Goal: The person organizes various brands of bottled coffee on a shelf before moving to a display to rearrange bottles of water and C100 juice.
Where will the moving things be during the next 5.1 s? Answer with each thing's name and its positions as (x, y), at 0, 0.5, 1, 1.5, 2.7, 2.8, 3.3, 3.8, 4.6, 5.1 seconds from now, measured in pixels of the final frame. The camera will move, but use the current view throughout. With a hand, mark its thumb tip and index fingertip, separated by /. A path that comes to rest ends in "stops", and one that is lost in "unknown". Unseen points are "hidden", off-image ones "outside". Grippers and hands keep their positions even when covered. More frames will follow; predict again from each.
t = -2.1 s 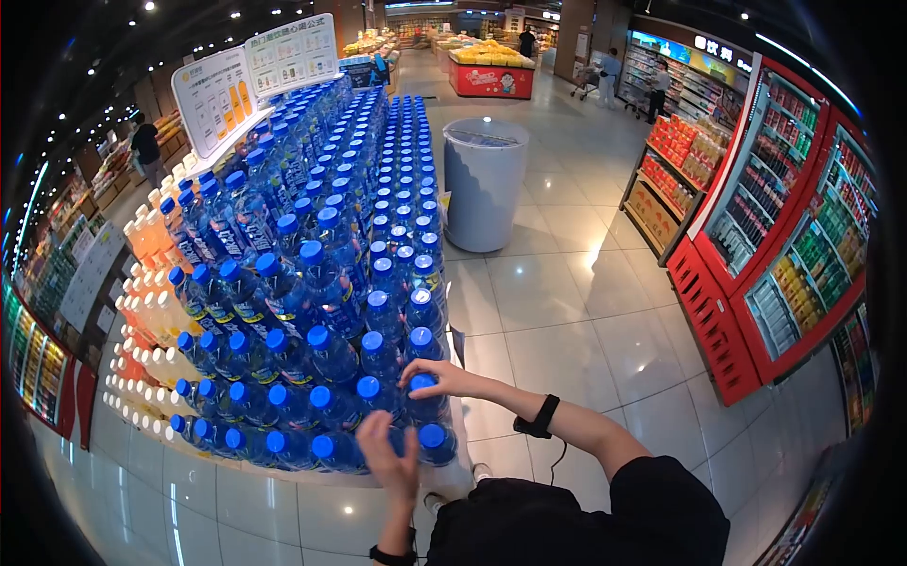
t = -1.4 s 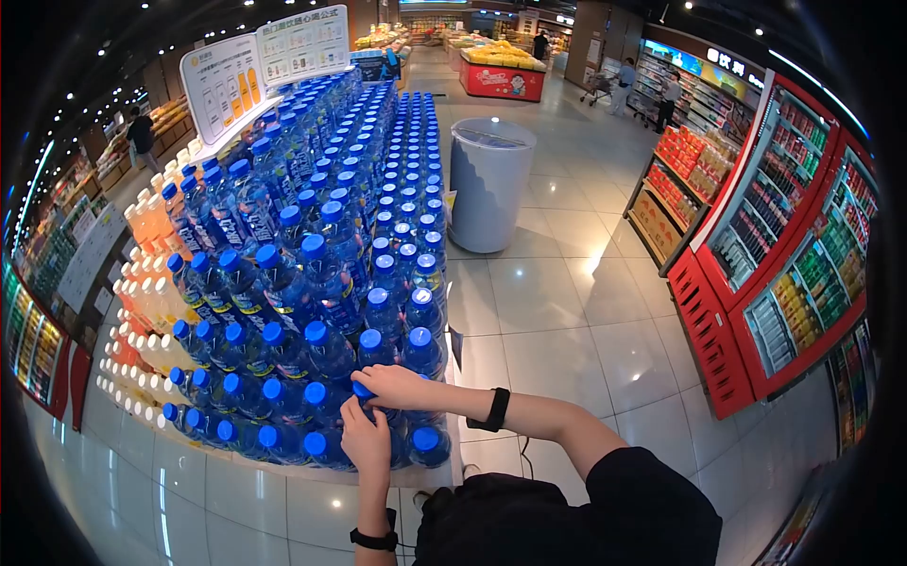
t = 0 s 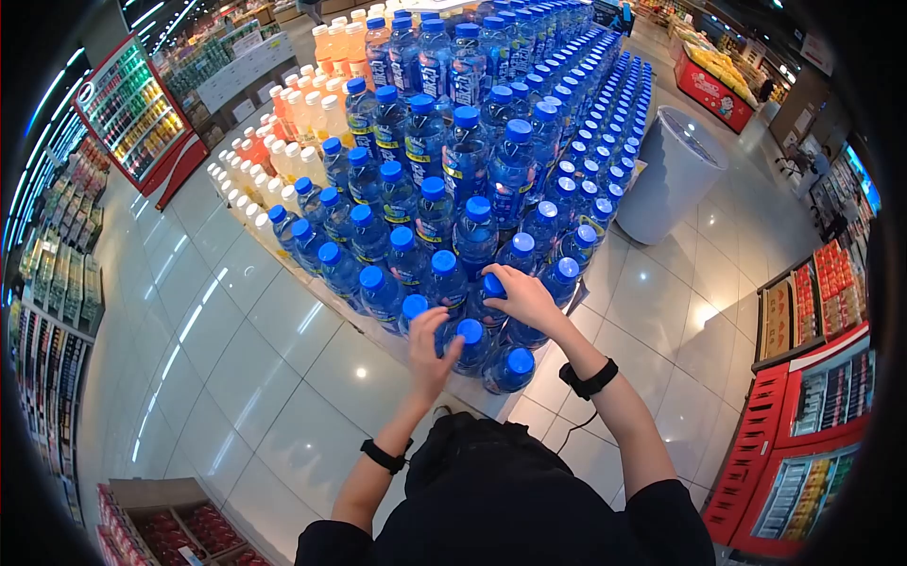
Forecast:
left hand: (462, 336)/(442, 313) (435, 300)/(419, 296) (435, 303)/(415, 293) (437, 309)/(415, 296) (367, 393)/(348, 378) (345, 423)/(335, 414) (257, 487)/(254, 483) (223, 461)/(223, 463) (158, 319)/(156, 320) (151, 253)/(149, 253)
right hand: (488, 304)/(489, 273) (485, 300)/(490, 275) (485, 301)/(491, 273) (486, 302)/(492, 273) (492, 314)/(494, 290) (473, 347)/(472, 323) (252, 422)/(243, 412) (221, 365)/(221, 357) (195, 232)/(196, 226) (179, 199)/(183, 192)

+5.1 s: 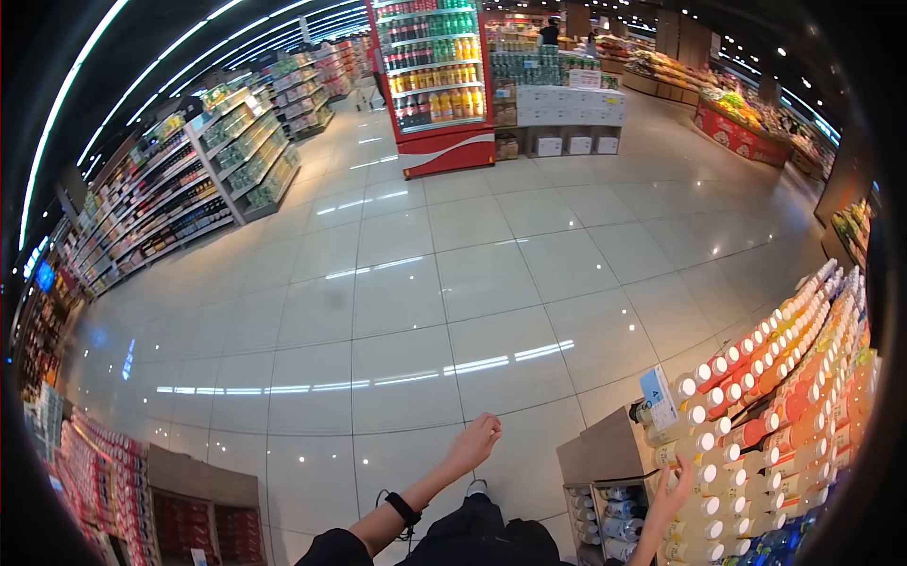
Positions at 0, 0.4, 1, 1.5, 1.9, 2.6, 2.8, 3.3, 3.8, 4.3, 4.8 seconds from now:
pink C100 juice bottle: hidden (755, 427) (755, 427) (755, 427) (754, 425) (747, 433) (749, 432) (748, 431) (748, 426) (808, 360) (792, 360)
left hand: (502, 436)/(495, 430) (578, 421)/(575, 412) (683, 391)/(689, 380) (709, 381)/(715, 374) (701, 363)/(706, 358) (691, 354)/(694, 351) (696, 359)/(701, 355) (693, 353)/(696, 349) (697, 357)/(700, 354) (757, 353)/(755, 381) (766, 366)/(767, 350)
right hand: (669, 470)/(679, 458) (699, 460)/(715, 448) (718, 441)/(735, 433) (774, 438)/(778, 441) (769, 424)/(779, 416) (761, 433)/(770, 419) (760, 433)/(772, 416) (764, 420)/(774, 427) (760, 418)/(770, 413) (824, 357)/(828, 341) (831, 350)/(835, 332)

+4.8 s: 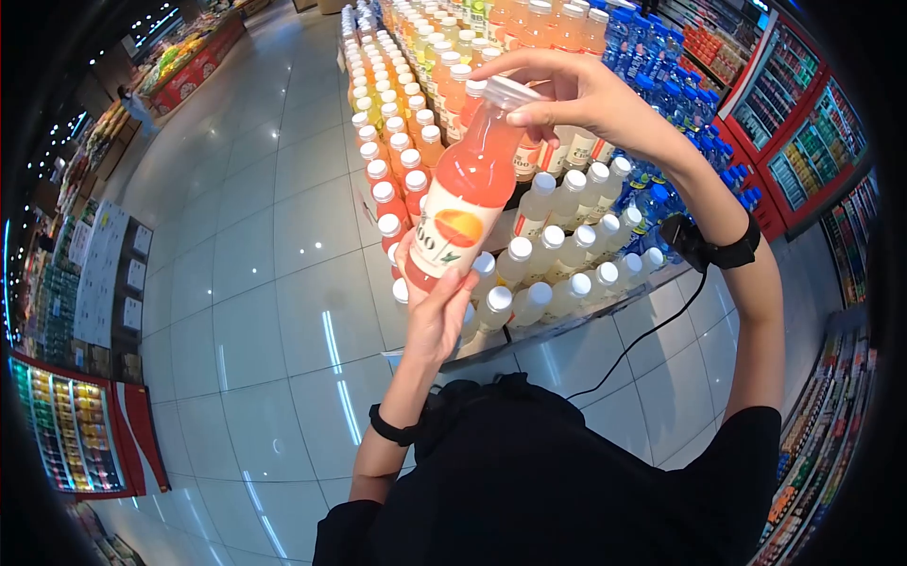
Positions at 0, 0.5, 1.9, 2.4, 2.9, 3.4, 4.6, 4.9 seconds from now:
pink C100 juice bottle: (463, 195) (496, 197) (473, 152) (491, 174) (461, 189) (438, 166) (439, 158) (438, 153)
left hand: (453, 264)/(417, 227) (500, 290)/(462, 235) (390, 323)/(393, 310) (366, 330)/(370, 317) (333, 352)/(338, 343) (339, 340)/(344, 334) (347, 321)/(351, 318) (347, 324)/(351, 321)
right hand: (516, 125)/(478, 90) (504, 132)/(478, 107) (482, 111)/(473, 92) (503, 137)/(494, 119) (473, 155)/(469, 138) (439, 135)/(436, 114) (434, 132)/(433, 127) (432, 127)/(427, 116)

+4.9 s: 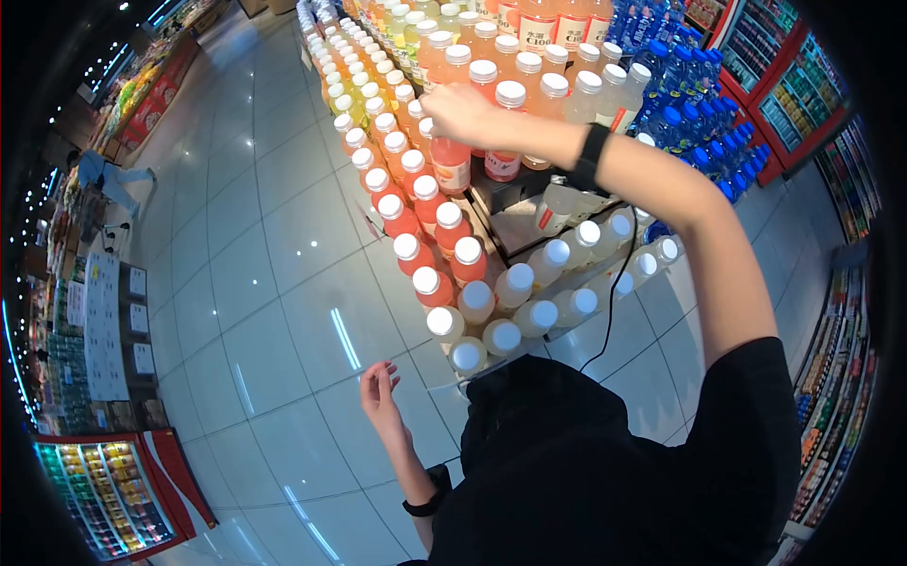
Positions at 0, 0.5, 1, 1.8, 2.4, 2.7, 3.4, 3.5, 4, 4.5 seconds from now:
pink C100 juice bottle: (451, 157) (465, 176) (418, 303) (341, 320) (396, 148) (425, 135) (452, 164) stops
left hand: (381, 370)/(385, 364) (406, 313)/(396, 279) (361, 309)/(430, 313) (321, 298)/(341, 343) (297, 282)/(310, 290) (298, 265)/(311, 270) (302, 264)/(313, 268) (304, 265)/(315, 269) (310, 266)/(318, 268) (311, 264)/(321, 268)
right hand: (439, 127)/(430, 114) (516, 116)/(465, 97) (390, 305)/(331, 259) (293, 299)/(308, 248) (385, 105)/(404, 69) (422, 102)/(433, 76) (447, 150)/(453, 135) (445, 155)/(451, 141) stops

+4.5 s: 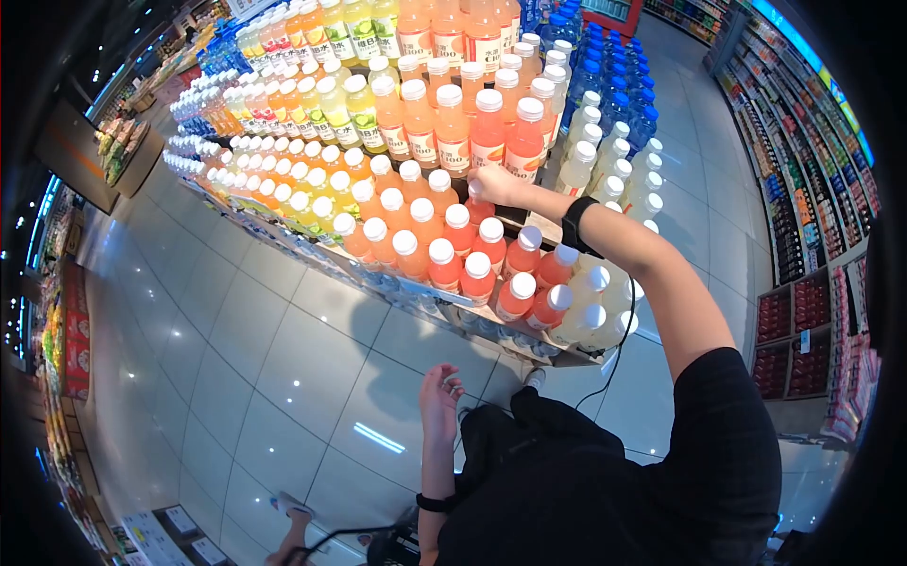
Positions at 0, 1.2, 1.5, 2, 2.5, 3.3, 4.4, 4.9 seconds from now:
left hand: (436, 370)/(446, 366) (448, 369)/(457, 366) (461, 364)/(470, 361) (519, 356)/(524, 354) (545, 330)/(549, 328) (539, 355)/(545, 351) unknown
right hand: (476, 196)/(473, 186) (472, 204)/(473, 187) (500, 171)/(494, 161) (679, 144)/(673, 136) (629, 129)/(625, 126) (555, 91)/(545, 79) (532, 125)/(515, 103) (544, 88)/(536, 75)

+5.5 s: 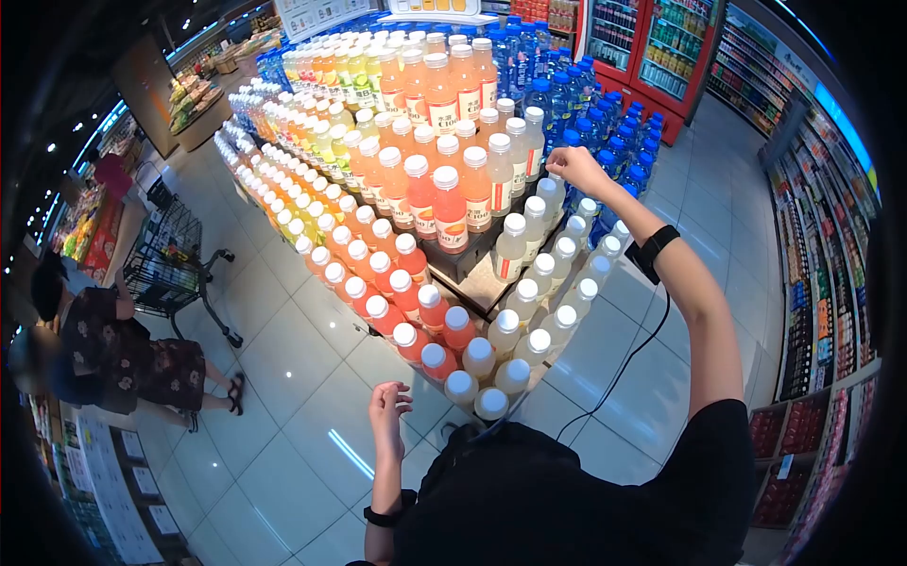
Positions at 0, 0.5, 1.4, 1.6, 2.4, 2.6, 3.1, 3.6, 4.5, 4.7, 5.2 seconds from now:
pale lemon C100 bottle: (509, 250) (509, 250) (509, 250) (508, 252) (496, 265) (487, 273) (489, 272) (487, 273) (484, 277) stops
pale lemon C100 bottle: (533, 228) (533, 228) (533, 228) (533, 228) (533, 228) (533, 228) (529, 233) (515, 253) stops
pale lemon C100 bottle: (547, 204) (547, 204) (547, 204) (547, 204) (547, 204) (547, 204) (547, 204) (547, 204) (533, 228) stops
left hand: (393, 385)/(400, 386) (396, 373)/(404, 374) (380, 369)/(387, 370) (383, 368)/(390, 369) (398, 354)/(407, 357) (398, 355)/(407, 358) (398, 329)/(406, 331) (492, 253)/(479, 229) (499, 262)/(488, 238) stops
right hand: (548, 167)/(551, 164) (559, 189)/(561, 187) (503, 240)/(498, 223) (514, 238)/(508, 220) (503, 255)/(494, 236) (492, 262)/(482, 243) (527, 220)/(524, 204) (505, 242)/(503, 226) (528, 217)/(520, 202) (527, 222)/(517, 203) (549, 182)/(547, 167)

